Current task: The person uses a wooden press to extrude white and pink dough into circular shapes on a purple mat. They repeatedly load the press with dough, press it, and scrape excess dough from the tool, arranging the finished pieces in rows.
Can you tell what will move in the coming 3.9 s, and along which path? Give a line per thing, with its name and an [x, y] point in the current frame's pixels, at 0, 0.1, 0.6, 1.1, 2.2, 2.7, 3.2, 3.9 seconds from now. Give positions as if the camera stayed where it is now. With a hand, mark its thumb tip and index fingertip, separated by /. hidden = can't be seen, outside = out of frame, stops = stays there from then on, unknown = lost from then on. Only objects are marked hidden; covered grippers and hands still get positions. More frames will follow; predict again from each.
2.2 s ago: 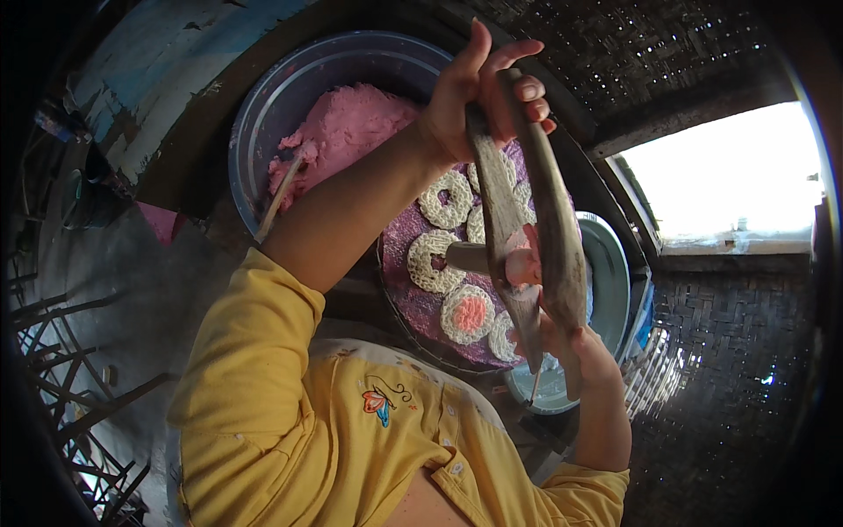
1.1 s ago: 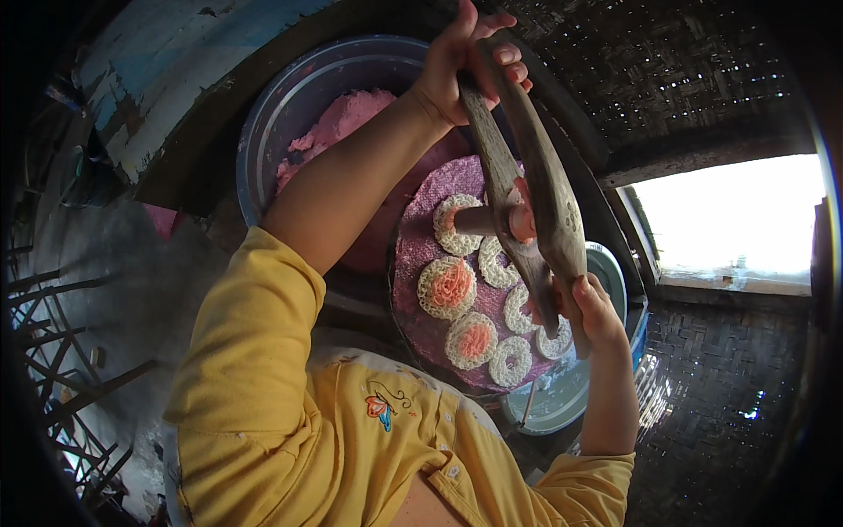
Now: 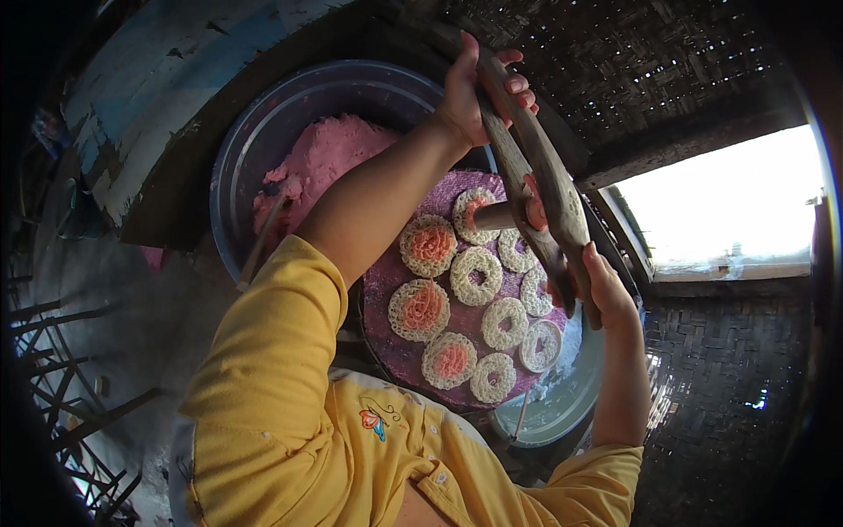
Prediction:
wooden press handle with metal barrel: [520, 211] [520, 215] [539, 237] [517, 279] [554, 243] [583, 270] [570, 295] [546, 323]
wooden press handle with white plunger: [560, 200] [560, 204] [580, 229] [554, 270] [585, 239] [612, 271] [595, 293] [572, 323]
left hand: [455, 33]/[522, 55] [454, 40]/[520, 60] [491, 29]/[557, 58] [476, 83]/[525, 116] [508, 80]/[562, 108] [560, 92]/[617, 133] [544, 132]/[595, 168] [527, 143]/[589, 189]
right hand: [585, 241]/[555, 265] [582, 242]/[558, 264] [606, 296]/[563, 309] [581, 325]/[550, 350] [606, 283]/[584, 308] [623, 324]/[595, 341] [610, 335]/[589, 351] [584, 369]/[562, 384]

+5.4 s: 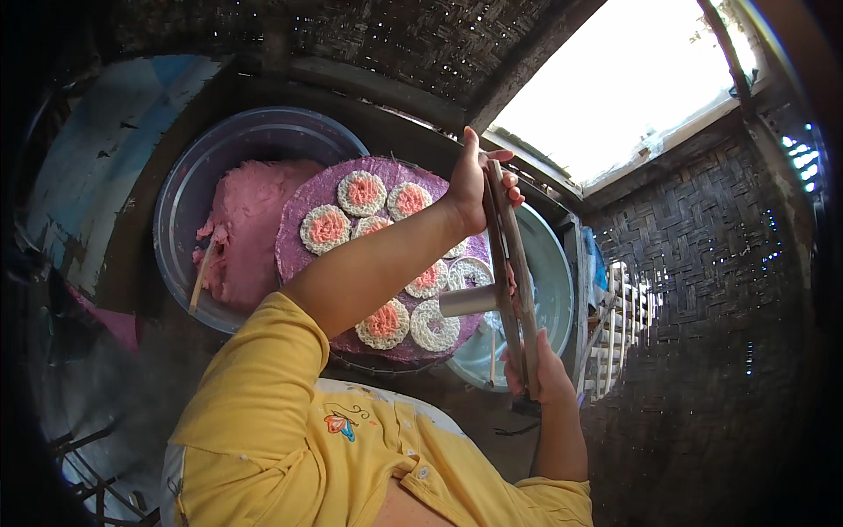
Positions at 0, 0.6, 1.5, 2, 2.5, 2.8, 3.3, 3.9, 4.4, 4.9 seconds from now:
wooden press handle with metal barrel: [499, 295] [476, 313] [439, 250] [265, 189] [229, 180] [291, 258] [184, 332] hidden [59, 423] [58, 399]
wooden press handle with white plunger: [523, 287] [498, 299] [471, 237] [289, 167] [240, 166] [260, 280] [217, 376] [40, 261] [92, 361] [107, 354]
wooden-handled spatula for pink dough: [203, 271] [203, 271] [203, 271] [203, 271] [203, 271] [203, 271] [203, 271] [203, 271] [226, 239] [258, 182]
left hand: [461, 127]/[511, 155] [429, 145]/[469, 181] [405, 213]/[394, 238] [238, 211]/[237, 199] [251, 206]/[243, 161] [275, 241]/[271, 226] [171, 354]/[159, 308] unknown
right hand: [546, 327]/[504, 357] [531, 342]/[515, 369] [514, 309]/[477, 335] [340, 225]/[334, 255] [276, 258]/[285, 270] [190, 168]/[207, 78] [192, 295]/[163, 56] [122, 173]/[155, 126] [237, 246]/[240, 233] [266, 192]/[267, 189]

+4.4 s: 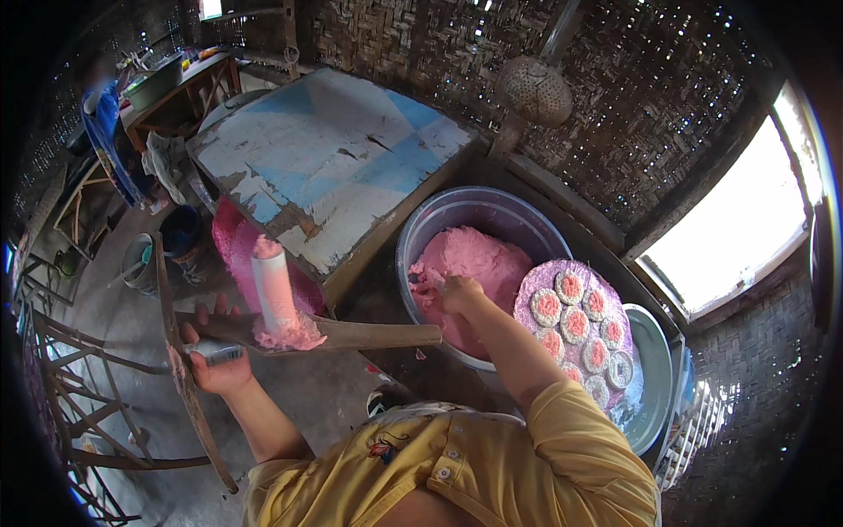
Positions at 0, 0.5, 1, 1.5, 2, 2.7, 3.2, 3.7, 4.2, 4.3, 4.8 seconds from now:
wooden press handle with metal barrel: [182, 358] [202, 338] [209, 338] [235, 331] [439, 325] [408, 291] [457, 301] [415, 290] [409, 276] [413, 280] [441, 296]
wooden press handle with white plunger: [287, 331] [315, 333] [321, 331] [336, 346] [378, 343] [433, 337] [428, 359] [435, 344] [436, 332] [439, 314] [407, 359]
wooden-handled spatula for pink dough: [437, 286] [494, 254] [469, 289] [516, 268] [564, 297] [651, 302] [624, 305] [601, 278] [563, 312] [578, 310] [570, 323]
left hand: [193, 362]/[190, 331] [217, 351]/[213, 321] [229, 352]/[226, 318] [236, 338]/[246, 311] [455, 339]/[445, 279] [444, 285]/[434, 254] [469, 310]/[461, 265] [440, 289]/[444, 255] [432, 278]/[430, 247] [432, 283]/[428, 249] [446, 312]/[437, 269]
right hand: [442, 295]/[444, 285] [496, 264]/[491, 261] [471, 297]/[471, 295] [514, 279]/[519, 276] [576, 297]/[559, 273] [636, 300]/[653, 290] [541, 320]/[545, 312] [594, 284]/[611, 268] [564, 314]/[573, 298] [575, 308]/[583, 293] [542, 313]/[553, 286]

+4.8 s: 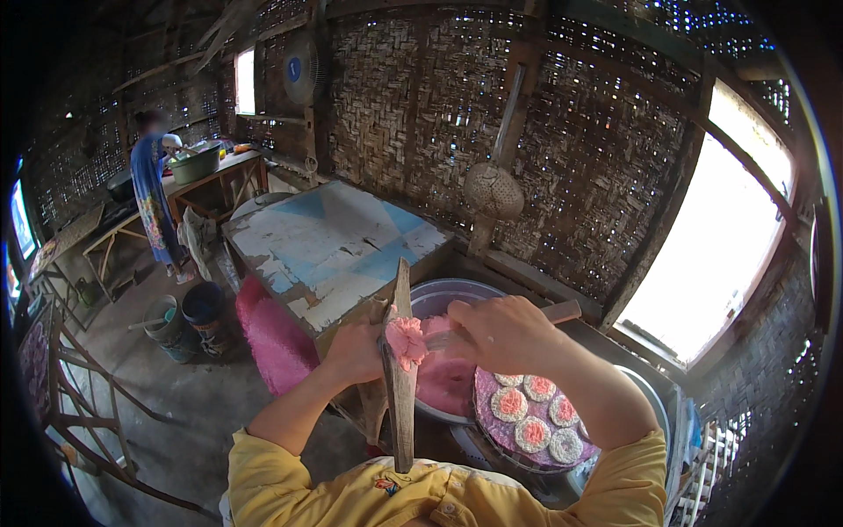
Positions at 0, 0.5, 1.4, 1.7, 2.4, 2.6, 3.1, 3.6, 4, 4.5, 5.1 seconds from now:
wooden press handle with metal barrel: [400, 348] [375, 320] [412, 277] [427, 281] [373, 262] [396, 275] [382, 266] [375, 271] [363, 267] [355, 261] [340, 259]
wooden press handle with white plunger: [373, 395] [383, 378] [433, 299] [450, 303] [408, 329] [410, 327] [405, 327] [401, 342] stops
wooden-handled spatula for pink dough: [461, 336] [471, 311] [465, 289] [469, 260] [443, 302] [468, 278] [478, 281] [463, 290] [465, 298] [450, 305] [455, 302]
left hand: [404, 360]/[399, 329] [393, 332]/[393, 315] [415, 257]/[416, 248] [429, 284]/[425, 264] [408, 272]/[405, 260] [409, 287]/[403, 269] [404, 288]/[401, 258] [394, 295]/[392, 273] [389, 300]/[383, 271] [380, 287]/[374, 267] [358, 281]/[358, 271]
right hand: [452, 338]/[463, 322] [485, 323]/[486, 314] [469, 296]/[477, 292] [479, 273]/[489, 268] [457, 307]/[465, 302] [479, 291]/[488, 286] [484, 295]/[493, 287] [478, 303]/[486, 298] [479, 310]/[489, 304] [466, 316]/[476, 310] [470, 316]/[479, 308]

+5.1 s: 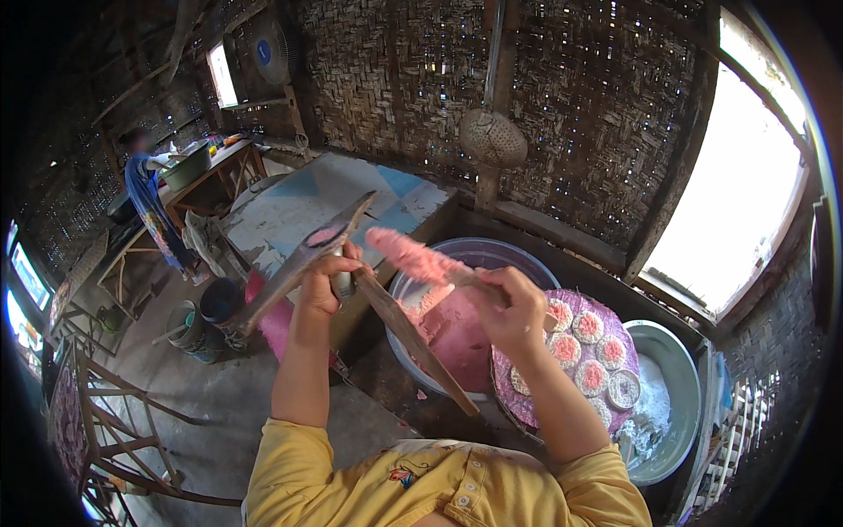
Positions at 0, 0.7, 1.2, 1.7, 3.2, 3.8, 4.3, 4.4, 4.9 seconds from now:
wooden press handle with metal barrel: [323, 244] [293, 275] [246, 275] [322, 341] [428, 351] [529, 397] [592, 406] [599, 434] [675, 384]
wooden press handle with white plunger: [402, 324] [329, 388] [345, 329] [372, 280] [564, 360] [583, 412] [630, 412] [660, 432] [709, 370]
wooden-handled spatula for pink dough: [456, 274] [427, 346] [446, 361] [447, 323] hidden [425, 347] stops
left hand: [346, 264]/[344, 252] [286, 311]/[296, 302] [263, 290]/[267, 276] [347, 306]/[328, 290] [442, 387]/[468, 343] [533, 426]/[559, 386] [584, 424]/[618, 381] [612, 404]/[667, 320] [662, 253]/[686, 260]
right hand: [472, 290]/[483, 279] [442, 352]/[447, 335] [460, 374]/[466, 360] [457, 341]/[461, 335] [562, 393]/[563, 309] [537, 456]/[576, 413] [626, 489]/[580, 440] [659, 498]/[599, 456] [727, 417]/[684, 405]

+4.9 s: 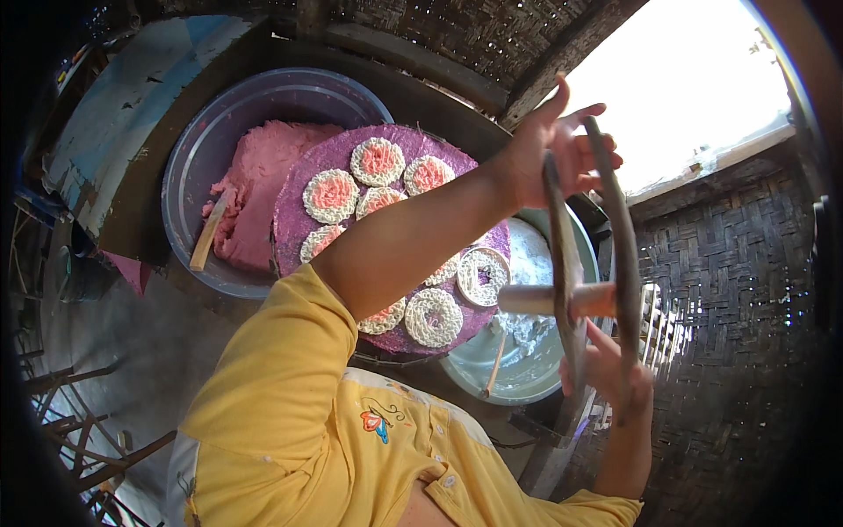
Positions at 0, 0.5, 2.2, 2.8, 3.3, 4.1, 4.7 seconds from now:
wooden press handle with metal barrel: [564, 300] [521, 263] [519, 329] [492, 447] [450, 454] [413, 447] hidden
wooden press handle with white plunger: [624, 298] [566, 250] [599, 344] [510, 480] [458, 475] [429, 457] [335, 378]
white plastic ring mold: [482, 277] [482, 277] [482, 277] [482, 277] [482, 270] [447, 188] [94, 257]
left hand: [562, 86]/[604, 112] [465, 90]/[515, 105] [372, 38]/[463, 60] [491, 243]/[492, 238] [478, 240]/[488, 241] [446, 154]/[453, 153] [109, 245]/[116, 233]
right hand: [640, 378]/[577, 322] [598, 325]/[554, 311] [562, 456]/[520, 374] [447, 513]/[476, 472] [398, 508]/[425, 486] [406, 499]/[446, 470] [374, 415]/[366, 363]

